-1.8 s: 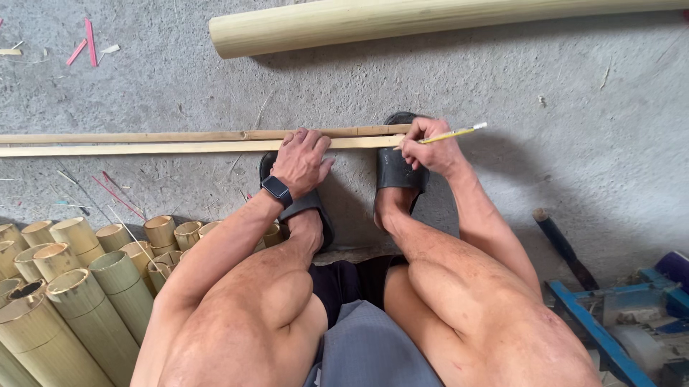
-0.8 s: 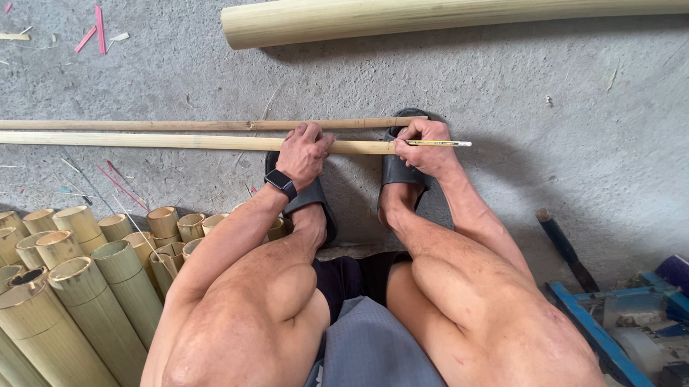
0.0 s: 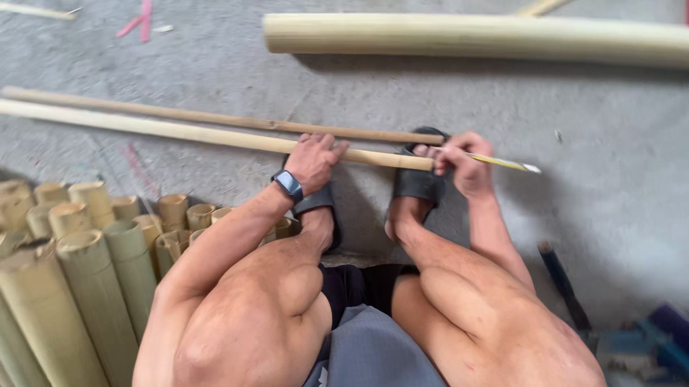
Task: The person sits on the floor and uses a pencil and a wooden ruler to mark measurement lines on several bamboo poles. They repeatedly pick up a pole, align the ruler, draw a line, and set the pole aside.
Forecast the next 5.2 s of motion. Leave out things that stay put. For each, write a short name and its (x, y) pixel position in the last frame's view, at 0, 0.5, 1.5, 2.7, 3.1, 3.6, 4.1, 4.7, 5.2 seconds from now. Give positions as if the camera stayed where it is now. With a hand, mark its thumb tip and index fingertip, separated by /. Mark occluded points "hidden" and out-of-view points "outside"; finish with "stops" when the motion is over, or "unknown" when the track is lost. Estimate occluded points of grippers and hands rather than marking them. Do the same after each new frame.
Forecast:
yellow pencil: (497, 161) (487, 169) (451, 163) (505, 107) (492, 101) (470, 116) (400, 143) (474, 132) (448, 149)
thin wooden ruler stick: (224, 119) (244, 131) (376, 160) (398, 112) (399, 107) (418, 98) (358, 113) (191, 106) (190, 109)
pale narrow bamboo slat: (213, 135) outside hidden outside hidden hidden hidden hidden hidden
thick bamboo pole: (484, 37) (484, 37) (528, 69) (424, 113) (425, 109) (415, 110) (338, 124) (181, 120) (182, 124)
left hand: (330, 158)/(347, 140) outside (296, 45)/(277, 25) (170, 126)/(152, 104) (161, 115)/(154, 112) (160, 108)/(144, 108) (354, 130)/(370, 97) (205, 140)/(215, 104) (204, 141)/(216, 106)
right hand: (449, 145)/(450, 150) (439, 151)/(441, 153) (467, 187)/(466, 156) (495, 118)/(499, 99) (487, 114)/(490, 96) (489, 127)/(492, 73) (423, 123)/(417, 95) (426, 138)/(427, 141) (409, 144)/(419, 147)

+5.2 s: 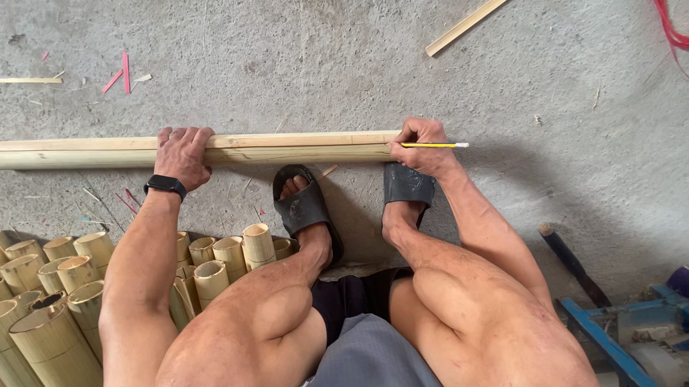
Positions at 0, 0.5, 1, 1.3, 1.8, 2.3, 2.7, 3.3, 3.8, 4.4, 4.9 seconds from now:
yellow pencil: (431, 145) (442, 146) (436, 137) (434, 130) (434, 128) (436, 126) (436, 126) (437, 125) (434, 127) (438, 127) (443, 129)
thin wooden ruler stick: (183, 142) (185, 134) (198, 124) stops
thick bamboo pole: (183, 155) (185, 155) (195, 164) (198, 166) (198, 163) (197, 158) (197, 156) (199, 152) (199, 150) stops
left hand: (204, 168)/(210, 134) (286, 174)/(282, 136) (342, 170)/(339, 136) (342, 167)/(341, 134) (345, 166)/(339, 130) (345, 165)/(339, 128) (344, 163)/(341, 125) (344, 159)/(339, 126) (344, 161)/(338, 127) (345, 160)/(336, 129) (349, 162)/(343, 121)

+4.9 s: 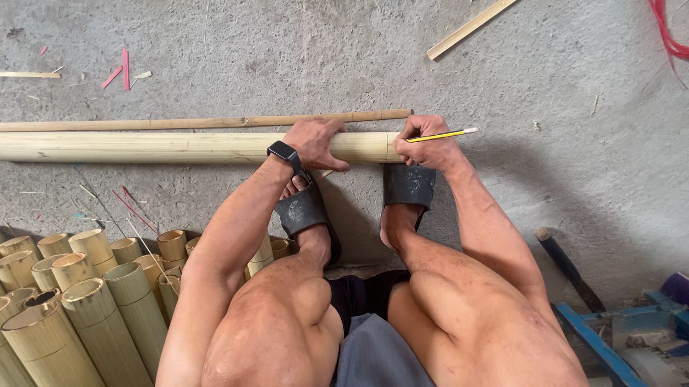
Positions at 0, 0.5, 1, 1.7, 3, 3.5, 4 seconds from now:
yellow pencil: (439, 135) (455, 135) (504, 149) (491, 153) (443, 161) (362, 123) (395, 117)
thin wooden ruler stick: (194, 123) (194, 123) (194, 123) (194, 123) (184, 128) (182, 133) (207, 120)
thick bamboo pole: (194, 147) (181, 135) outside outside hidden hidden hidden
wide split bamboo slat: hidden hidden (332, 7) (332, 7) (549, 34) (418, 159) (416, 151)
left hand: (345, 166)/(340, 125) (331, 163)/(330, 124) (82, 157)/(63, 125) outside (305, 89)/(291, 95) (254, 148)/(238, 144) (227, 133)/(214, 136)
right hand: (396, 144)/(403, 146) (404, 135)/(410, 139) (454, 122)/(457, 130) (434, 129)/(435, 134) (438, 132)/(434, 132) (371, 132)/(374, 112) (414, 119)/(414, 111)

